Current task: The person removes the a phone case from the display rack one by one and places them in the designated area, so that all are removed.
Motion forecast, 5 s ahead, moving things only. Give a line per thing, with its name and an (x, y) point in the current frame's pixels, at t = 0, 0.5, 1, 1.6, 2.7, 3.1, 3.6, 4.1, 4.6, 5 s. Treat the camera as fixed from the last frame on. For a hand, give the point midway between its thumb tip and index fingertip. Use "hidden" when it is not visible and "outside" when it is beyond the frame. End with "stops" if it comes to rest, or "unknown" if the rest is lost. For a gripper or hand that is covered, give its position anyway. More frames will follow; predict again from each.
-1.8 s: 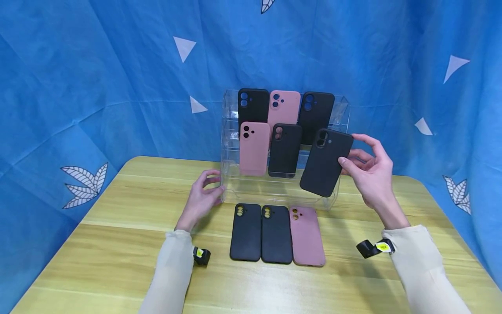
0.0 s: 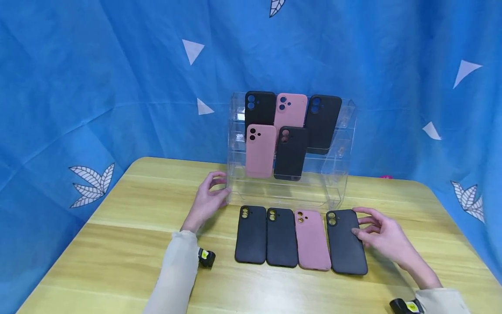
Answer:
right hand: (352, 218) (348, 225) (348, 226) (349, 207) (317, 158) (313, 151) (305, 151) (305, 151) (305, 150) (309, 147)

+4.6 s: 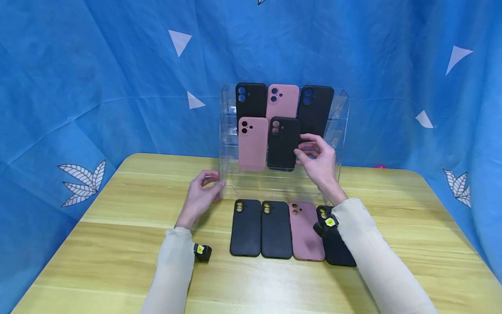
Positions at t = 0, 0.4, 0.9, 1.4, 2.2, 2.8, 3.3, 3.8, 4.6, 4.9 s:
black phone case: (283, 144) (286, 140) (292, 138) (301, 151) (325, 165) (343, 181) (354, 195) (365, 208) (368, 223) (368, 229)
right hand: (298, 143) (301, 140) (307, 139) (318, 147) (342, 162) (360, 176) (370, 189) (379, 199) (378, 212) (377, 217)

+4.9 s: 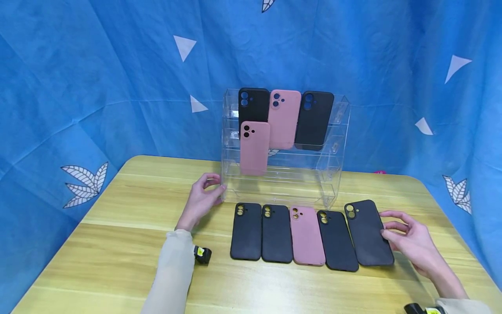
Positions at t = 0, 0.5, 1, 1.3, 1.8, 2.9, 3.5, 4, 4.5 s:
right hand: (377, 222) (376, 228) (376, 231) (376, 232) (375, 226) (364, 198) (352, 190) (336, 181) (323, 173)

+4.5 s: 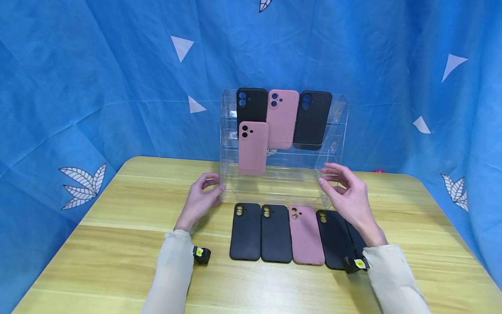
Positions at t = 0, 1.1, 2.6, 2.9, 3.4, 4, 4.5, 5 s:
pink phone case: (253, 148) (253, 148) (253, 148) (253, 148) (252, 148) (254, 144) (258, 140) (262, 143)
right hand: (322, 173) (298, 158) (268, 150) (266, 150) (266, 151) (267, 148) (271, 146) (277, 147)

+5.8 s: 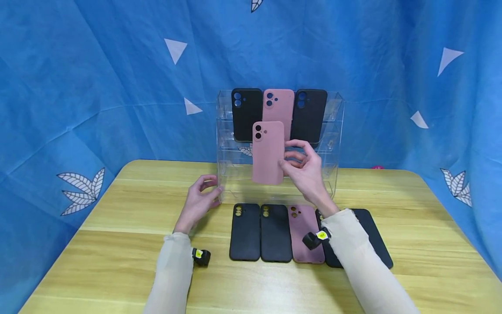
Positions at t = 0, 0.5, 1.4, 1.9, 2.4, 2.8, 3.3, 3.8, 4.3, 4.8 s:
pink phone case: (268, 153) (281, 158) (299, 167) (310, 169) (320, 171) (333, 176) (352, 184) (371, 196) (388, 212) (398, 226)
right hand: (283, 152) (296, 157) (314, 166) (325, 169) (337, 171) (349, 176) (366, 182) (385, 194) (400, 207) (406, 220)

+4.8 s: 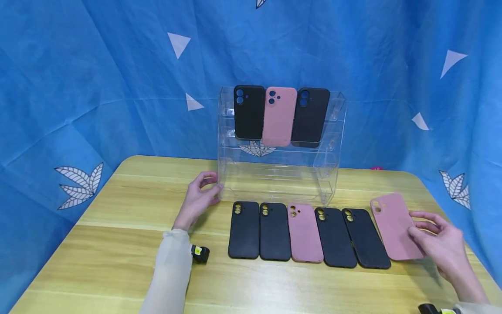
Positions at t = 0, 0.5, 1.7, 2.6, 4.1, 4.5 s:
pink phone case: (398, 227) (398, 233) (396, 238) stops
left hand: (223, 180) (222, 180) (222, 180) (223, 180) (226, 115) (238, 108)
right hand: (405, 221) (404, 225) (403, 232) (372, 198) (336, 156) (336, 157)

